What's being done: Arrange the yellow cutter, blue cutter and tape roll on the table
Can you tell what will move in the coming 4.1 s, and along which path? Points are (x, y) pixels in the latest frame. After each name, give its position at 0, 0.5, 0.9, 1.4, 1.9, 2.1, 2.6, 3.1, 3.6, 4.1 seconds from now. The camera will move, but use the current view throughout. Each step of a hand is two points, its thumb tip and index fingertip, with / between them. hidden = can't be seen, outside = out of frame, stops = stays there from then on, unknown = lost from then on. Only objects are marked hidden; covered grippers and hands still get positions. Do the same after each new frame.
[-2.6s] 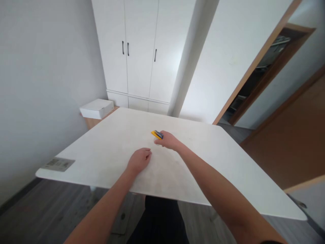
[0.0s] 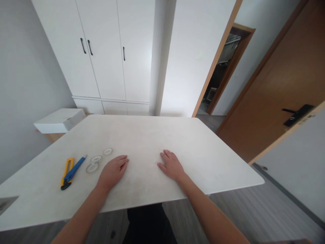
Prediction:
small clear tape roll: (108, 151) (108, 151) (108, 151) (108, 151) (108, 151) (108, 151) (108, 151) (108, 151) (108, 151) (97, 151)
right hand: (159, 164)/(160, 154) (159, 164)/(160, 153) (159, 164)/(160, 154) (159, 164)/(160, 153) (159, 164)/(160, 154) (159, 164)/(160, 154) (159, 164)/(160, 154) (159, 164)/(160, 154) (116, 152)/(111, 147) (96, 157)/(93, 150)

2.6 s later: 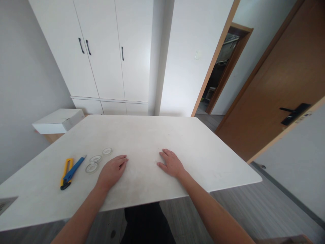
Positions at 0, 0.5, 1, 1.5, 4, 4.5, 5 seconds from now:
small clear tape roll: (107, 151) (107, 151) (107, 151) (97, 151) hidden hidden (147, 152)
medium clear tape roll: (95, 159) (95, 159) (95, 159) (95, 159) hidden hidden (148, 153)
large clear tape roll: (91, 167) (91, 167) (91, 167) (91, 167) (90, 172) (100, 158) (148, 155)
right hand: (158, 163)/(160, 153) (159, 163)/(160, 153) (115, 152)/(111, 147) (96, 156)/(93, 150) (92, 172)/(87, 170) (102, 160)/(98, 155) (149, 157)/(145, 151)

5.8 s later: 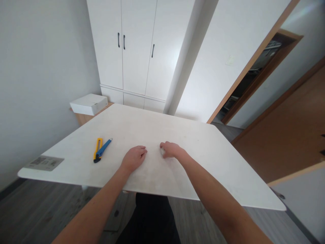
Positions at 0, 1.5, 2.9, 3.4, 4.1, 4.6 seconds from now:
small clear tape roll: (162, 150) (163, 152) (166, 149) (166, 149) (179, 147) (204, 147)
medium clear tape roll: (162, 151) (163, 153) (166, 150) (166, 150) (179, 148) (203, 148)
large clear tape roll: (162, 152) (163, 154) (165, 151) (165, 151) (179, 149) (203, 149)
right hand: (165, 158)/(161, 148) (165, 156)/(160, 152) (179, 156)/(173, 139) (174, 155)/(168, 144) (179, 152)/(175, 146) (205, 152)/(201, 146)

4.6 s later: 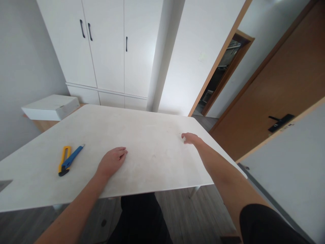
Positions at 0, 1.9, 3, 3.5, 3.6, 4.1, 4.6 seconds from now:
yellow cutter: (64, 160) (93, 141) (185, 150) (189, 150) stops
blue cutter: (73, 157) (73, 157) (73, 157) (79, 153) (82, 153) (124, 141) (159, 149)
right hand: (186, 143)/(182, 138) (101, 146)/(106, 144) (188, 149)/(185, 145) (99, 151)/(97, 149) (96, 154)/(94, 151) (136, 141)/(135, 140) unknown

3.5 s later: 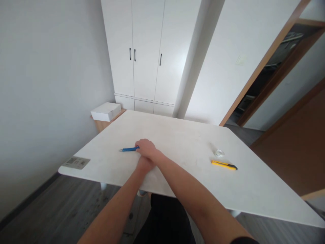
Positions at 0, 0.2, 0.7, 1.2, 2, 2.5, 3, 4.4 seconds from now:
blue cutter: (130, 149) (130, 149) (164, 144) (193, 157) (233, 175) stops
right hand: (139, 150)/(137, 147) (136, 152)/(134, 149) (169, 146)/(168, 145) unknown

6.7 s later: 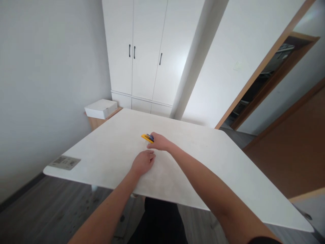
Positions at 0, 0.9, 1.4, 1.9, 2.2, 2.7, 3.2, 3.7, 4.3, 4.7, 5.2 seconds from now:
yellow cutter: (147, 139) (132, 135) (112, 153) stops
blue cutter: (150, 137) (133, 135) (102, 157) stops
right hand: (149, 147)/(151, 140) (131, 142)/(135, 138) (117, 136)/(125, 131) (184, 156)/(183, 152) (188, 169)/(188, 159) stops

